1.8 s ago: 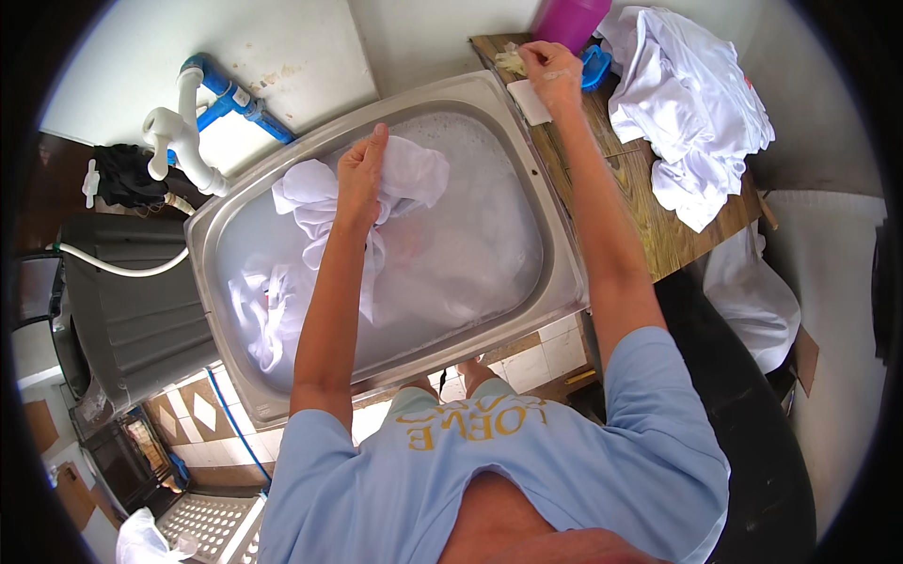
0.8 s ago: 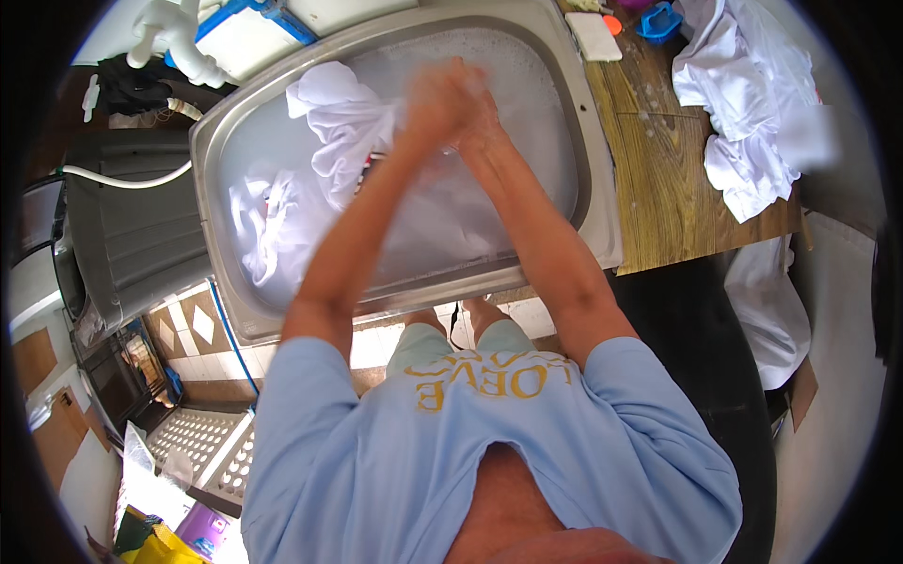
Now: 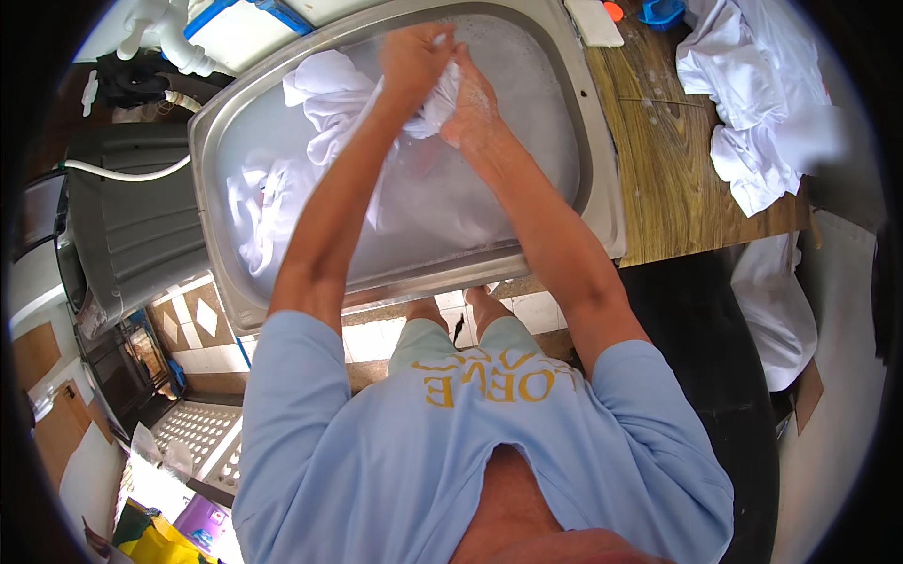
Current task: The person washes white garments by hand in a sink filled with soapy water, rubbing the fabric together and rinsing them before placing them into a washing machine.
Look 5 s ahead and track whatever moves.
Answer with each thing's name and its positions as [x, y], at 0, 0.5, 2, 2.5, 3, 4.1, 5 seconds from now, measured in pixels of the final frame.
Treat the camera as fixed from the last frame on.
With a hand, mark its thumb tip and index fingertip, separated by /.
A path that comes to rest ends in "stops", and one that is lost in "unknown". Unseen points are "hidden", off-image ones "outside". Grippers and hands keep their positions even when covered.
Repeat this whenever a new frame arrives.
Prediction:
white shirt with colorful logo: [360, 113] [366, 129] [384, 90] [378, 121] [366, 119] [346, 111] [369, 106]
left hand: [464, 39]/[455, 39] [486, 54]/[472, 58] [409, 29]/[401, 57] [535, 65]/[507, 75] [495, 64]/[493, 68] [416, 51]/[405, 66] [419, 61]/[403, 86]
right hand: [470, 42]/[434, 45] [497, 45]/[455, 57] [456, 30]/[432, 35] [479, 39]/[459, 55] [487, 48]/[453, 59] [442, 54]/[408, 66] [452, 47]/[446, 54]

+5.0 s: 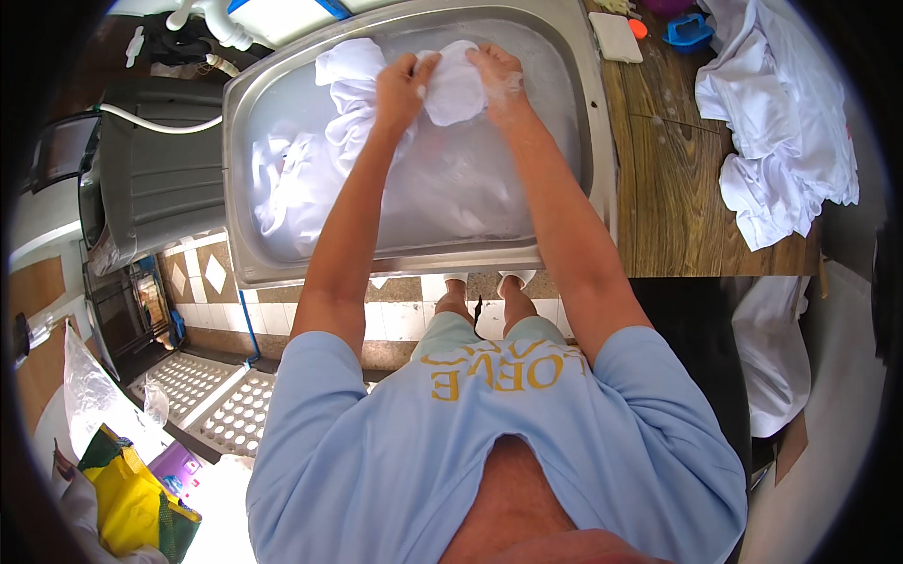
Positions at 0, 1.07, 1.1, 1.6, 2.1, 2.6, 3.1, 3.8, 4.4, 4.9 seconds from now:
white shirt with colorful logo: [388, 96] [393, 113] [392, 112] [361, 101] [397, 97] [363, 100] [388, 107] [397, 105] [364, 101] [386, 98]
left hand: [438, 58]/[422, 81] [506, 60]/[490, 70] [505, 59]/[489, 70] [441, 35]/[426, 51] [408, 29]/[422, 53] [438, 33]/[433, 45] [482, 42]/[474, 51] [491, 45]/[482, 59] [436, 38]/[432, 50] [395, 47]/[397, 76]
right hand: [471, 48]/[466, 54] [483, 37]/[453, 44] [482, 37]/[450, 42] [456, 45]/[421, 53] [473, 29]/[438, 47] [461, 48]/[424, 61] [486, 42]/[463, 60] [493, 45]/[454, 46] [458, 47]/[418, 57] [466, 35]/[426, 54]

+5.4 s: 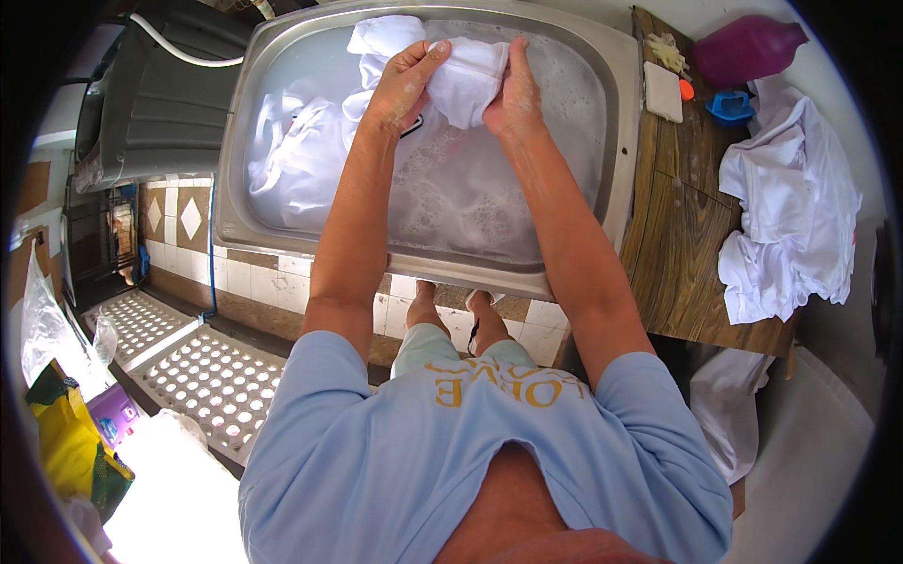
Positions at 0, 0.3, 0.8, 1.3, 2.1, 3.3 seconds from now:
white shirt with colorful logo: [423, 85] [423, 82] [392, 95] [394, 97] [409, 103] [393, 94]
left hand: [446, 44]/[454, 52] [440, 35]/[447, 48] [474, 51]/[463, 61] [486, 58]/[480, 63] [507, 53]/[491, 70] [489, 60]/[483, 67]
right hand: [527, 36]/[482, 38] [528, 33]/[481, 31] [499, 53]/[456, 61] [509, 52]/[462, 53] [539, 52]/[492, 52] [495, 51]/[454, 52]

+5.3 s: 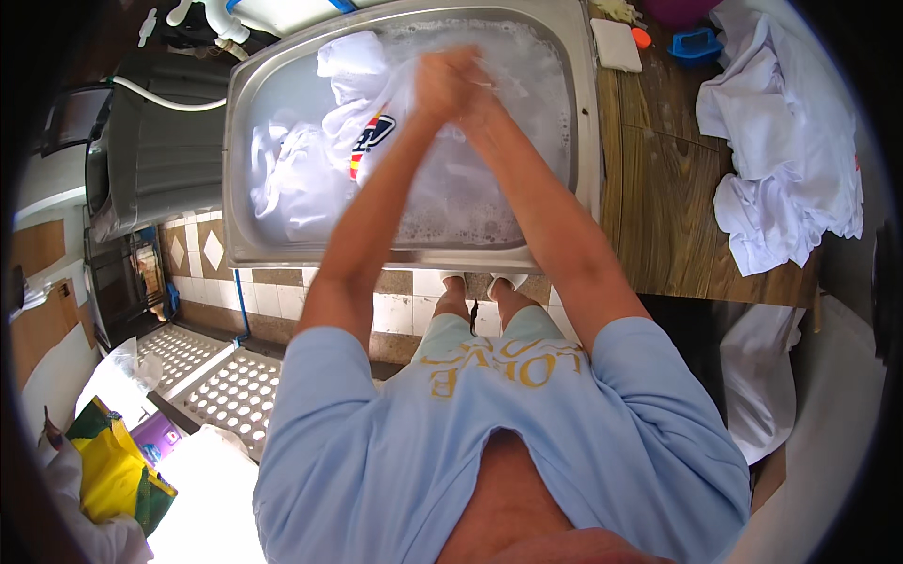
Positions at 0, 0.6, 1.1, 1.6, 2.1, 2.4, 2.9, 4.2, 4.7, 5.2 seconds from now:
white shirt with colorful logo: [372, 110] [358, 109] [382, 108] [376, 111] [397, 102] [372, 117] [407, 103] [387, 110] [371, 104] [416, 101]
left hand: [474, 56]/[466, 65] [447, 56]/[435, 72] [476, 64]/[464, 79] [405, 43]/[407, 56] [419, 59]/[422, 64] [502, 86]/[488, 92] [434, 35]/[419, 57] [488, 54]/[478, 60] [489, 66]/[475, 80] [438, 34]/[426, 56]
right hand: [465, 44]/[436, 57] [456, 48]/[421, 65] [477, 44]/[441, 56] [429, 57]/[412, 58] [476, 49]/[462, 61] [476, 56]/[441, 61] [503, 43]/[486, 52] [499, 61]/[474, 62] [481, 57]/[464, 71] [497, 47]/[483, 54]

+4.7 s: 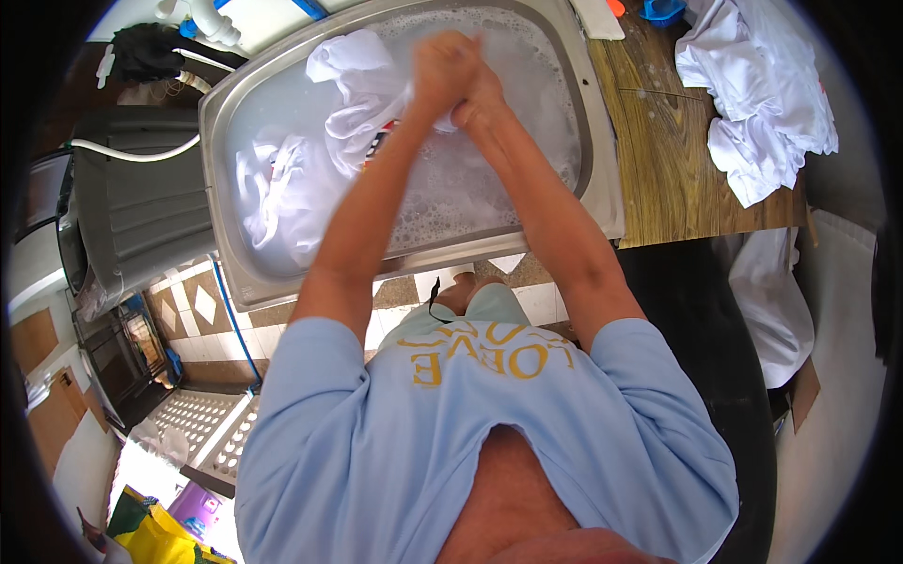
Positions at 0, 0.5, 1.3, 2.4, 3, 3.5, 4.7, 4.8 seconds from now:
white shirt with colorful logo: [367, 102] [411, 93] [381, 105] [363, 99] [385, 105] [376, 114] [394, 96] [398, 93]
left hand: [487, 46]/[474, 62] [423, 21]/[412, 46] [518, 57]/[506, 57] [472, 38]/[465, 37] [439, 67]/[413, 66] [517, 56]/[504, 58] [395, 42]/[414, 65] [402, 41]/[406, 71]
right hand: [472, 39]/[458, 55] [489, 27]/[472, 36] [502, 39]/[473, 36] [478, 38]/[450, 41] [471, 57]/[478, 59] [506, 39]/[476, 39] [445, 36]/[433, 45] [453, 33]/[445, 41]

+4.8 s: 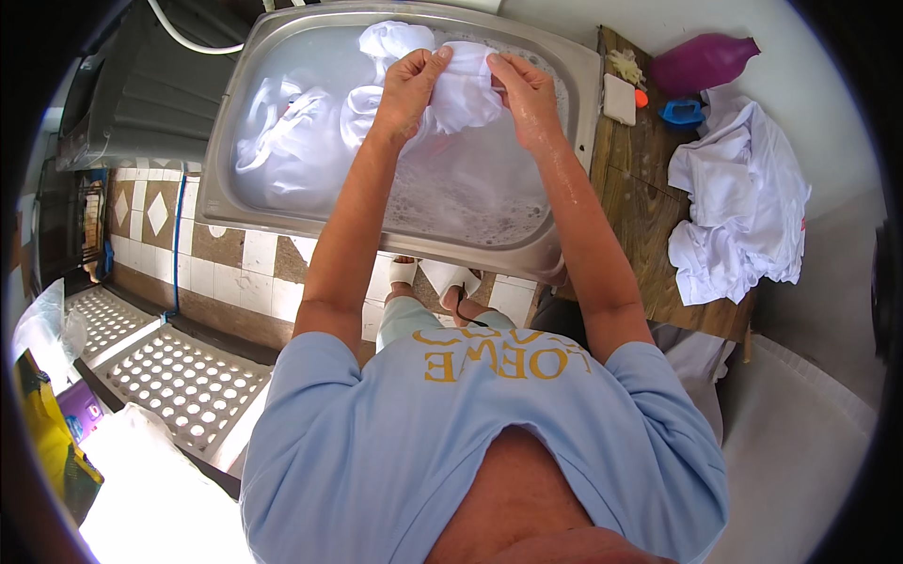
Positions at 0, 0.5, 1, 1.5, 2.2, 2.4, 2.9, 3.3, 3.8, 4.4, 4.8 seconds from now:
white shirt with colorful logo: [423, 90] [416, 98] [395, 103] [413, 99] [384, 101] [384, 98] [437, 77] [441, 73] [399, 89] [399, 92] [386, 99]
left hand: [449, 50]/[439, 75] [557, 91]/[539, 97] [505, 69]/[495, 73] [450, 43]/[457, 67] [467, 93]/[452, 95] [461, 88]/[453, 88] [440, 37]/[457, 45] [444, 33]/[459, 38] [475, 80]/[465, 76] [495, 68]/[490, 77] [486, 58]/[479, 62]
right hand: [493, 62]/[482, 66] [529, 60]/[508, 79] [506, 68]/[474, 71] [531, 58]/[481, 60] [482, 84]/[486, 80] [482, 80]/[484, 79] [515, 44]/[491, 40] [516, 42]/[495, 35] [490, 68]/[492, 60] [499, 57]/[476, 68] [500, 65]/[476, 68]

